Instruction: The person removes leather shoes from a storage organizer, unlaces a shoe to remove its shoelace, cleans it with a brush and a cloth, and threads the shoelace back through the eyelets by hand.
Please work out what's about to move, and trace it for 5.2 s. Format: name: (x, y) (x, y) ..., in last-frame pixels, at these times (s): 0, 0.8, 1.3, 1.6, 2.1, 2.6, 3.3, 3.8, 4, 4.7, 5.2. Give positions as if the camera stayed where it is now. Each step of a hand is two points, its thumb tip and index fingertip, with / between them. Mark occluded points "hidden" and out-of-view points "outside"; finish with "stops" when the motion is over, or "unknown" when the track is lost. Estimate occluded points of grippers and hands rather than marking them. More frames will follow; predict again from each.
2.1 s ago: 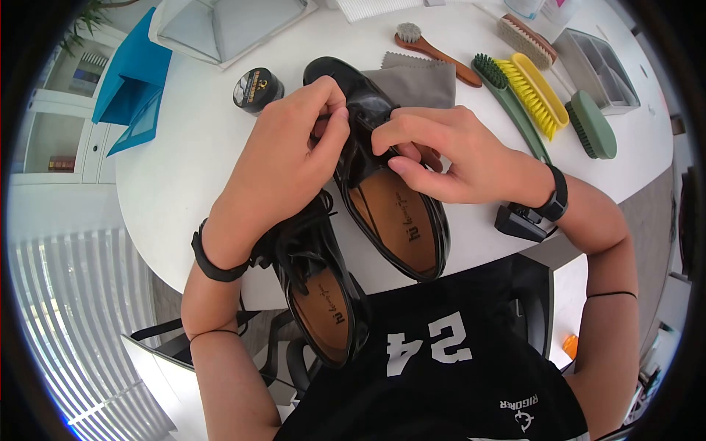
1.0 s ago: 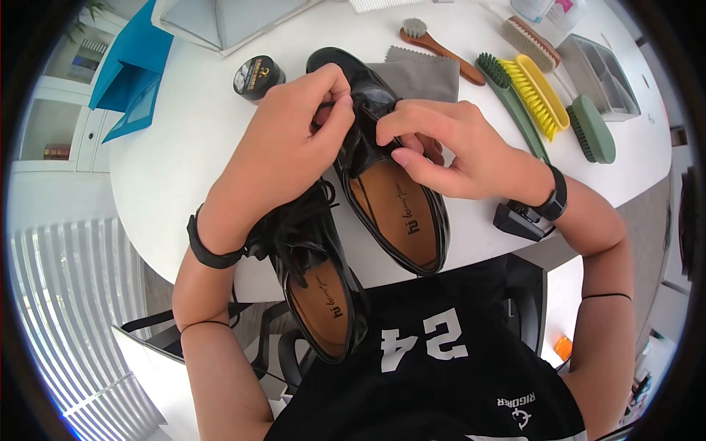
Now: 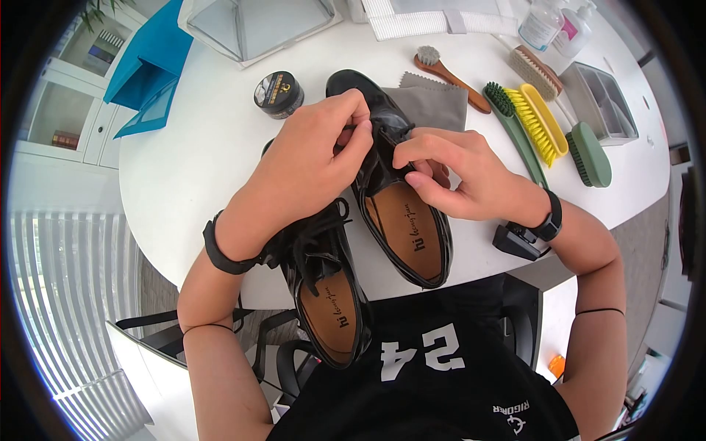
black leather shoe: (390, 182) (390, 181) (390, 179) (389, 177) (388, 178) (384, 178) (385, 177) (384, 177) (385, 177) (376, 167) (372, 163)
black shoelace: (379, 132) (379, 130) (370, 132) (365, 133) (354, 137) (350, 138) (361, 140) (368, 140) (355, 141) (388, 125) (345, 128)
left hand: (368, 125)/(354, 126) (366, 129)/(352, 129) (354, 121)/(338, 133) (346, 124)/(328, 137) (330, 130)/(317, 142) (333, 119)/(321, 129) (334, 135)/(318, 140) (335, 131)/(322, 136) (326, 125)/(310, 132) (348, 119)/(347, 125) (302, 86)/(306, 129)
right hand: (413, 179)/(399, 166) (413, 178)/(399, 165) (414, 177)/(402, 166) (416, 176)/(405, 167) (420, 175)/(415, 166) (435, 112)/(427, 108) (410, 152)/(409, 138) (424, 126)/(430, 123) (413, 150)/(422, 148) (406, 178)/(406, 122) (428, 167)/(428, 146)

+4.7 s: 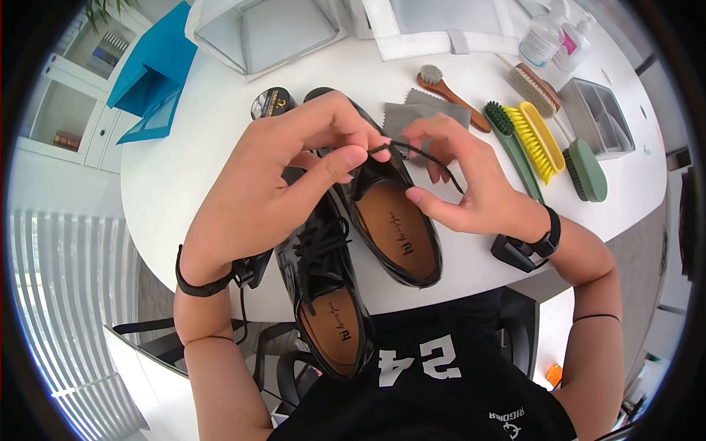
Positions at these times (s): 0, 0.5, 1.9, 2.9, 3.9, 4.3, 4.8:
black shoelace: (392, 147) (357, 150) (354, 140) (329, 152) (275, 121) (328, 151) (328, 151)
left hand: (356, 144)/(355, 149) (313, 111)/(315, 151) (300, 95)/(311, 133) (306, 90)/(306, 122) (158, 47)/(167, 35) (246, 97)/(226, 86) (325, 348)/(299, 348)
right hand: (409, 199)/(410, 145) (430, 188)/(430, 168) (429, 184)/(439, 171) (421, 190)/(435, 185) stops

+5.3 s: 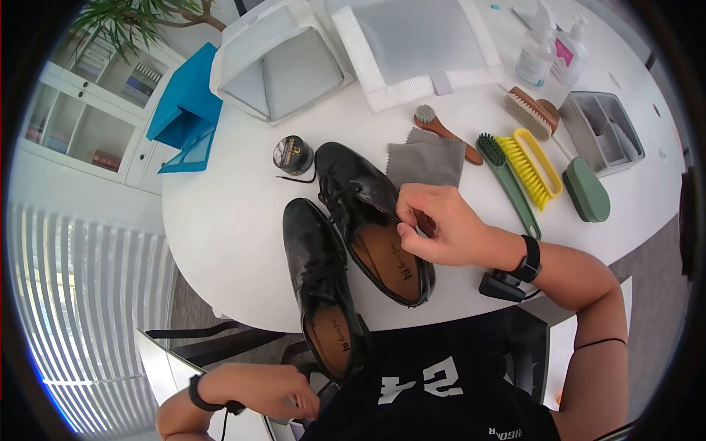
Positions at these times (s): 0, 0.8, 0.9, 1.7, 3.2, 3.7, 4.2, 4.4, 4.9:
black leather shoe: (373, 222) (375, 222) (375, 223) (372, 224) hidden (371, 223) (372, 222) (373, 223) (360, 213)
black leather shoe: (322, 289) (322, 289) (322, 289) (322, 289) (307, 271) (232, 180) (231, 164) stops
left hand: (311, 416)/(311, 419) (329, 410)/(327, 411) (331, 408)/(329, 409) (337, 403)/(336, 405) (349, 360)/(315, 351) (224, 227)/(203, 208) (304, 181)/(297, 200) (345, 162)/(339, 184) (343, 192)/(339, 187)

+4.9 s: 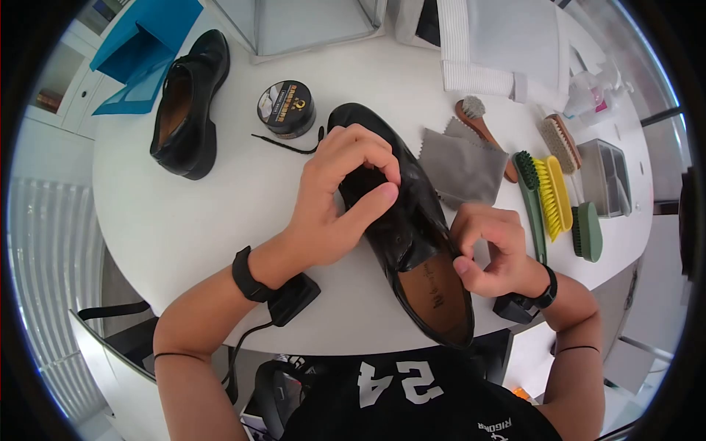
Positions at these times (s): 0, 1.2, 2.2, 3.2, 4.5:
black leather shoe: (405, 223) (390, 212) (388, 192) (389, 201) (392, 216)
black shoelace: (309, 149) (413, 211) (402, 216) (404, 216) (397, 215)
left hand: (387, 188)/(383, 180) (371, 220)/(364, 184) (374, 221)/(361, 191) (369, 225)/(355, 191) (370, 216)/(361, 185)
right hand: (453, 258)/(473, 257) (413, 211)/(413, 204) (403, 231)/(404, 216) (406, 220)/(407, 213) (415, 219)/(416, 204)

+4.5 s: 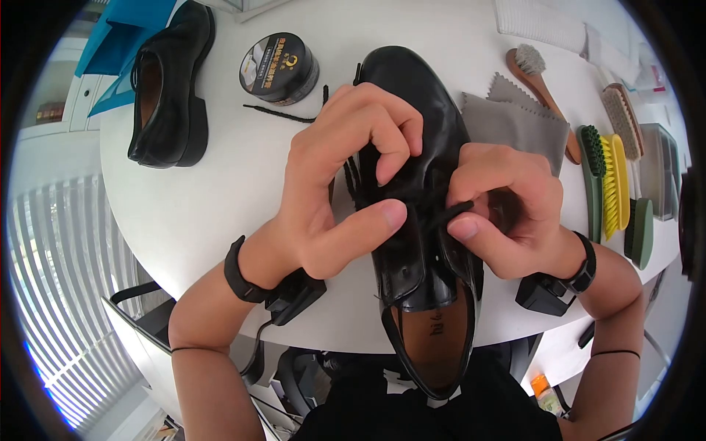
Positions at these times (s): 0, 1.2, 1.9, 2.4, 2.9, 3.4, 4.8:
black leather shoe: (421, 220) (420, 223) (424, 222) (437, 239) stops
black shoelace: (430, 213) (426, 199) (425, 196) (386, 191) (382, 195) stops
right hand: (455, 222)/(457, 203) (441, 209)/(461, 200) (442, 204)/(466, 207) (446, 205)/(475, 212) (444, 203)/(471, 213) (442, 199)/(459, 208) (443, 200)/(470, 207)

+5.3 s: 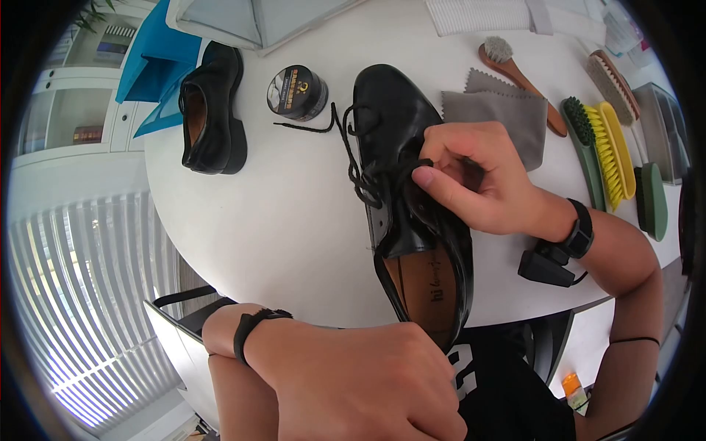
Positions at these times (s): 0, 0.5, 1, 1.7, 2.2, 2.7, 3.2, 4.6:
black shoelace: (367, 176) (368, 176) (397, 172) (402, 175) stops
left hand: outside/(389, 438) (386, 331)/(332, 300) (374, 148)/(343, 161) (378, 136)/(329, 159) stops

